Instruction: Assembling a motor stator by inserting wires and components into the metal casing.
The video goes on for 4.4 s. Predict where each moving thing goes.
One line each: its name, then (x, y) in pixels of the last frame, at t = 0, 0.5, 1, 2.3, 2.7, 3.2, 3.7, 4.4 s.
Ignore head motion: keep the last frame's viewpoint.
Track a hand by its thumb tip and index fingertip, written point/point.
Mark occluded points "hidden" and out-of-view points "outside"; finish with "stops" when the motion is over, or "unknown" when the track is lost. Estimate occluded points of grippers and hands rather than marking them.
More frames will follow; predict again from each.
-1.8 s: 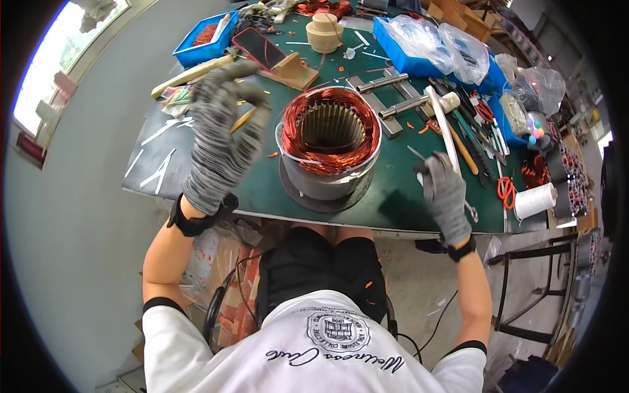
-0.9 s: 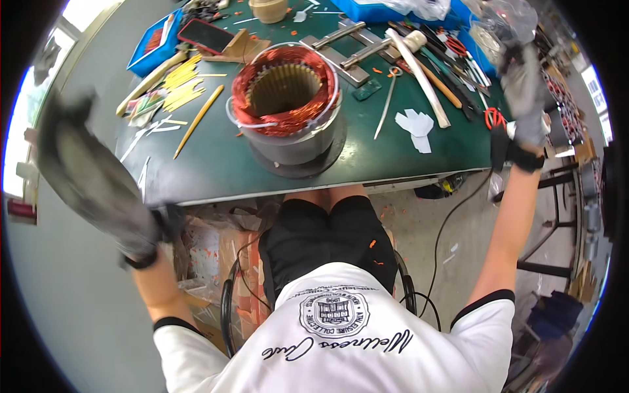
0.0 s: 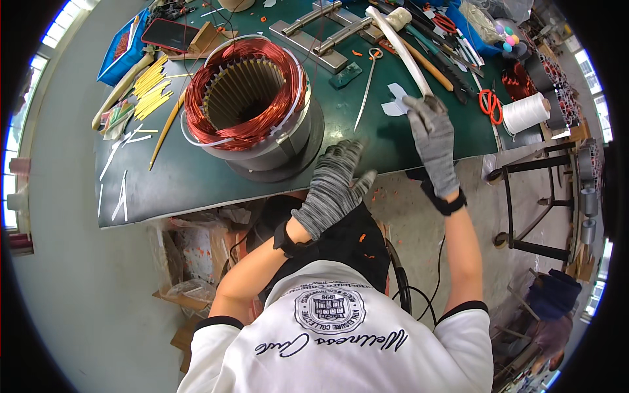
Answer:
white insulation paper piece: hidden (324, 185) (248, 210) hidden hidden hidden hidden hidden
white insulation paper piece: hidden hidden (411, 108) (291, 36) (315, 45) (319, 91) (273, 27) hidden
left hand: (366, 170)/(368, 149) (329, 179)/(326, 170) (254, 213)/(248, 200) (209, 59)/(224, 50) (244, 40)/(263, 40) (241, 36)/(256, 41) (227, 45)/(247, 32) (232, 54)/(254, 29)
right hand: (413, 115)/(406, 102) (406, 109)/(411, 94) (406, 102)/(411, 97) (293, 40)/(291, 41) (317, 29)/(307, 25) (321, 73)/(320, 70) (283, 32)/(285, 36) (267, 34)/(264, 33)

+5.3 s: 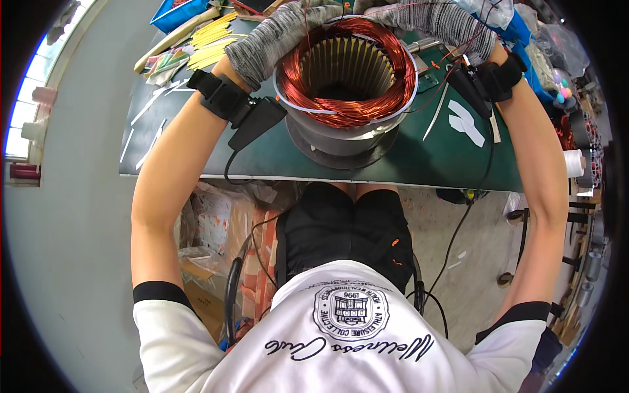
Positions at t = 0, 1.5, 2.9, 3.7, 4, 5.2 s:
motor stator with copper windings: (345, 84) (362, 88) (359, 78) (350, 88) (355, 85) (345, 89)
white insulation paper piece: hidden (325, 68) (343, 127) hidden hidden (327, 24)
left hand: (313, 14)/(336, 7) (303, 66)/(310, 60) (316, 115)/(323, 113) (304, 47)/(298, 43) (295, 49)/(288, 40) (295, 31)/(302, 22)
right hand: (373, 23)/(365, 19) (425, 43)/(408, 54) (384, 141)/(372, 127) (391, 72)/(368, 48) (376, 23)/(363, 8) (347, 25)/(326, 2)

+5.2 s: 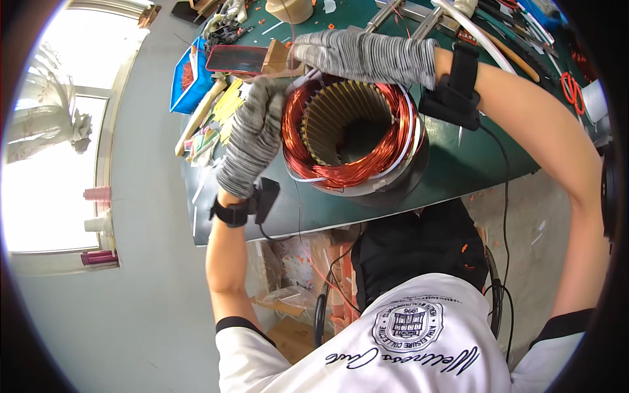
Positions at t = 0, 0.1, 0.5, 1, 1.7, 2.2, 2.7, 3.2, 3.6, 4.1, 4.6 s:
motor stator with copper windings: (352, 133) (361, 131) (354, 132) (350, 133) (344, 132) (349, 136) (354, 128) (364, 132) (361, 123) (357, 126) (351, 139)
white insulation paper piece: (307, 77) (316, 71) (308, 73) (287, 86) (286, 82) (294, 81) (312, 75) hidden hidden hidden hidden
left hand: (281, 103)/(283, 89) (286, 94)/(287, 69) (271, 109)/(277, 89) (275, 101)/(279, 98) (272, 103)/(277, 100) (280, 99)/(284, 91) (284, 105)/(287, 102) (289, 79)/(287, 63) (304, 77)/(305, 61) (304, 74)/(309, 60) (284, 85)/(291, 68)
right hand: (325, 69)/(294, 57) (334, 59)/(304, 46) (310, 75)/(299, 70) unknown

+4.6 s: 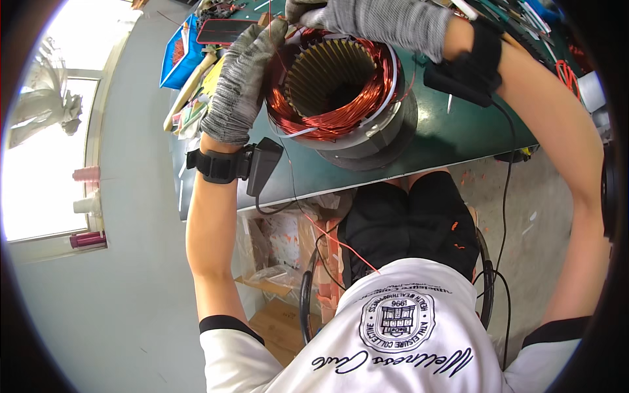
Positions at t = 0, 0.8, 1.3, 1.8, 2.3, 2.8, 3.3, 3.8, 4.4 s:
motor stator with copper windings: (339, 96) (346, 92) (352, 92) (343, 85) stops
white insulation paper piece: hidden hidden hidden hidden (486, 142) (476, 88) (461, 177) (412, 260) (329, 130)
white insulation paper piece: hidden hidden hidden hidden hidden (482, 72) (476, 122) (485, 114) (473, 73)
left hand: (270, 42)/(279, 26) (264, 58)/(278, 39) (327, 7)/outside (107, 236)/(84, 218) (463, 179)/(469, 151) (462, 161)/(467, 128) (450, 173)/(448, 164) (403, 252)/(418, 236) (306, 116)/(310, 112)
right hand: (310, 20)/(304, 17) (309, 23)/(293, 19) (398, 97)/(363, 11) outside (496, 161)/(499, 138) (494, 79)/(491, 79) (473, 171)/(472, 143) (491, 133)/(491, 121) (497, 72)/(491, 68)

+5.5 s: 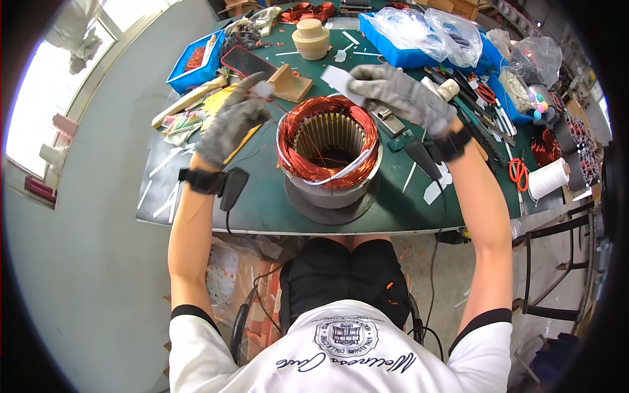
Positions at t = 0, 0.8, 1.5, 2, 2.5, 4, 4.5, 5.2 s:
white insulation paper piece: (262, 89) hidden hidden hidden (314, 77) hidden hidden (261, 125)
white insulation paper piece: (342, 84) (380, 99) (395, 110) hidden hidden hidden hidden hidden
left hand: (258, 107)/(264, 82) (328, 106)/(342, 92) (334, 109)/(349, 90) (336, 102)/(354, 90) (323, 89)/(338, 91) (325, 95)/(336, 90) (319, 100)/(336, 93) (248, 131)/(262, 123)
right hand: (353, 89)/(348, 92) (387, 108)/(381, 103) (393, 102)/(391, 105) (376, 97)/(373, 99) (368, 101)/(366, 99) (351, 92)/(345, 91) (346, 96)/(343, 91) (341, 107)/(324, 91)

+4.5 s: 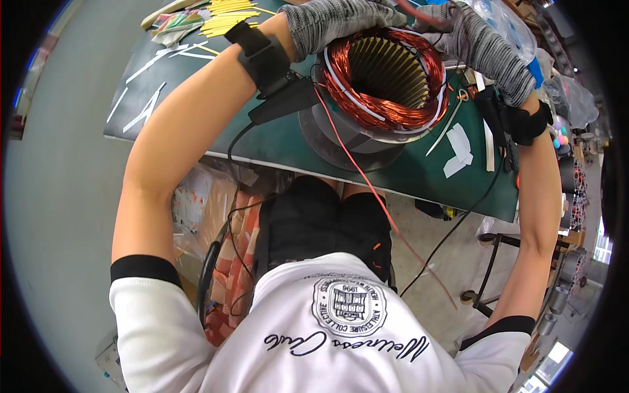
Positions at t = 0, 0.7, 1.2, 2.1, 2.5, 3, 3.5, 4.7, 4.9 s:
motor stator with copper windings: (377, 90) (387, 87) (391, 89) (401, 88) (395, 91) (383, 88) (386, 93) (378, 96) (375, 97)
white insulation paper piece: hidden (310, 29) (366, 163) (326, 82) (334, 58) hidden hidden (369, 22) (373, 21)
left hand: (387, 30)/(407, 31) (292, 29)/(309, 28) (345, 157)/(344, 140) (317, 91)/(310, 86) (320, 59)/(313, 57) (350, 43)/(344, 37) (342, 37)/(339, 31) (336, 23)/(347, 9) (330, 22)/(349, 2)
right hand: (421, 39)/(415, 33) (419, 48)/(397, 22) (401, 40)/(383, 15) (414, 42)/(407, 13) (423, 51)/(416, 20) (426, 53)/(420, 29) (389, 20)/(376, 21) (378, 25)/(356, 14) (378, 19)/outside

